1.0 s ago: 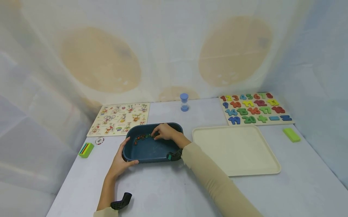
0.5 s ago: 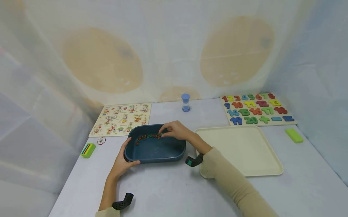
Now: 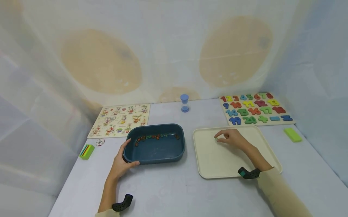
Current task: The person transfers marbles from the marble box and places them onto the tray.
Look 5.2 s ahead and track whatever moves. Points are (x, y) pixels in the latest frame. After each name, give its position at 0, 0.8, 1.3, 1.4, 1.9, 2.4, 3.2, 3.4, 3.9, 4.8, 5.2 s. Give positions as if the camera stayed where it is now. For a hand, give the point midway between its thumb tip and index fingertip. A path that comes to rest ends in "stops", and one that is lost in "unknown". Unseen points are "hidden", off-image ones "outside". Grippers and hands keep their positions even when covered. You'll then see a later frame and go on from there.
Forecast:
green glass marble: (216, 139) (212, 156) (208, 171) stops
red glass marble: hidden hidden hidden hidden (147, 139) (167, 130) (198, 170) stops
red glass marble: hidden hidden hidden hidden hidden hidden hidden hidden hidden (156, 135) (201, 128)
right hand: (216, 139) (176, 125) (148, 134) (148, 136) (151, 138) (176, 128) (224, 136) (207, 128) (156, 133) (159, 134) (205, 128)

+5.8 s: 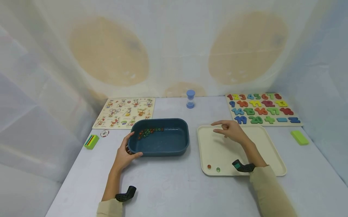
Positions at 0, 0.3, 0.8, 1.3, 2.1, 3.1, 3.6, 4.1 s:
red glass marble: (218, 137) (224, 145) stops
red glass marble: hidden hidden hidden (153, 133) (223, 136) (229, 149) stops
red glass marble: hidden hidden hidden hidden hidden hidden (167, 132) (207, 128)
right hand: (213, 128) (171, 123) (152, 131) (152, 132) (221, 135) (162, 126) (163, 131) (199, 126)

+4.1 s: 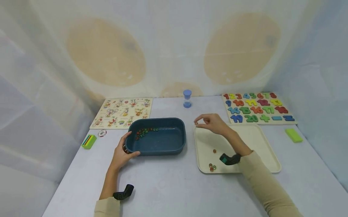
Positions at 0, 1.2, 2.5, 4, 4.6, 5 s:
red glass marble: (196, 124) (208, 162) stops
green glass marble: hidden hidden (218, 131) (218, 152) stops
green glass marble: hidden hidden hidden (154, 130) (171, 124) (216, 134)
right hand: (195, 125) (160, 125) (218, 132) (155, 130) (172, 125) (217, 134)

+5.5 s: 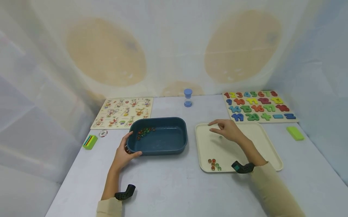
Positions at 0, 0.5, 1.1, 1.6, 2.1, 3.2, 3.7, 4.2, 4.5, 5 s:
green glass marble: (219, 148) (219, 164) stops
red glass marble: hidden hidden hidden (161, 127) (221, 135) (222, 151) stops
red glass marble: hidden hidden hidden hidden hidden hidden (155, 129) (208, 127) (223, 138) (222, 149)
right hand: (209, 128) (158, 126) (154, 130) (163, 127) (220, 134) (154, 128) (157, 128) (209, 129) (221, 137) (170, 124)

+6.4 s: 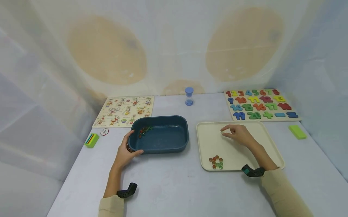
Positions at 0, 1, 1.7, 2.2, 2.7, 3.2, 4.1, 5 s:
green glass marble: (221, 132) (219, 155) stops
green glass marble: hidden hidden (155, 127) (221, 132) (226, 137) stops
green glass marble: hidden hidden hidden hidden hidden hidden (157, 125) (230, 138)
right hand: (222, 132) (152, 125) (156, 127) (221, 132) (210, 125) (154, 123) (158, 126) (230, 137)

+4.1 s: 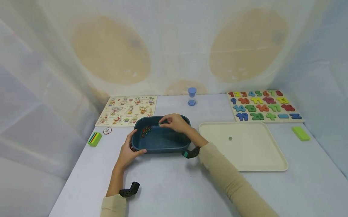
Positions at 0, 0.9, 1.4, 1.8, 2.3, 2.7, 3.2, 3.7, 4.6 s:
green glass marble: (160, 125) (233, 139) stops
green glass marble: hidden hidden hidden hidden (150, 131) (169, 120) (221, 129) (223, 131) (227, 134)
right hand: (161, 126) (233, 138) (180, 120) (151, 127) (151, 131) (170, 122) (221, 129) (205, 121) (160, 128)

